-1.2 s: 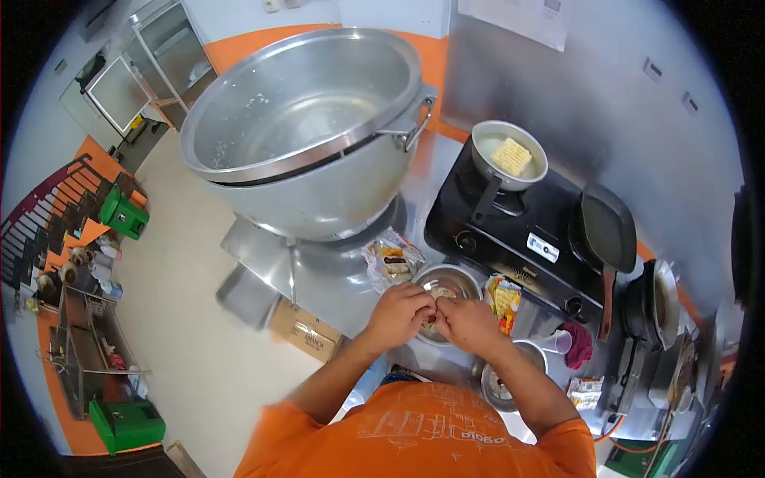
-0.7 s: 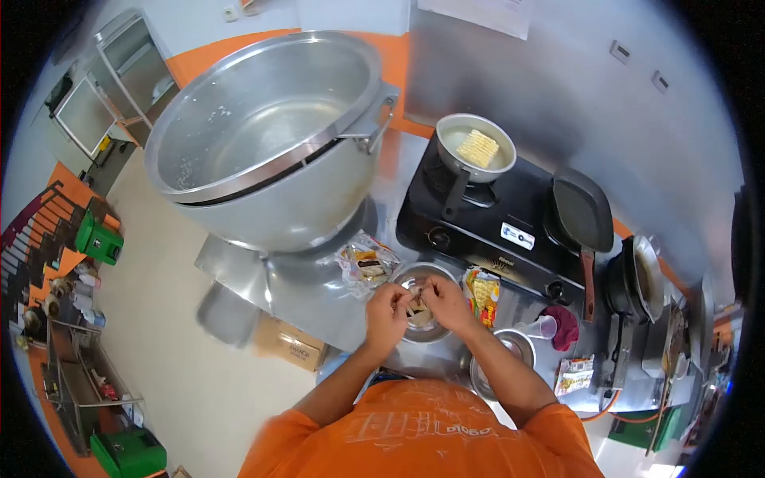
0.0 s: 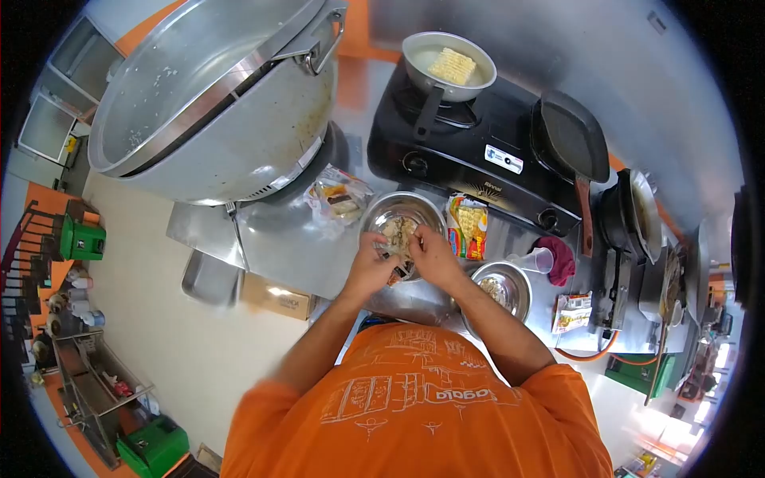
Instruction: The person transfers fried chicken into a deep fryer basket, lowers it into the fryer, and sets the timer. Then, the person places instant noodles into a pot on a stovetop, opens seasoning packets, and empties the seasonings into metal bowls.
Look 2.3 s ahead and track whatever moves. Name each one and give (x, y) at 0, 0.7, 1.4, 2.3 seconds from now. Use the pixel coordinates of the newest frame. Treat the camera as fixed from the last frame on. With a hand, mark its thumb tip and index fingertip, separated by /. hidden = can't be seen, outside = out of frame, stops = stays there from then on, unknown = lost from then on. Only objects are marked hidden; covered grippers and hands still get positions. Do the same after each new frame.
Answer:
small seasoning packet: (398, 256) (402, 255) (406, 253) (411, 245)
left hand: (397, 254)/(384, 239) (413, 255)/(391, 238) (394, 243)/(387, 236) (403, 239)/(408, 222)
right hand: (411, 237)/(415, 240) (418, 239)/(421, 238) (426, 231)/(430, 227) (420, 239)/(422, 234)

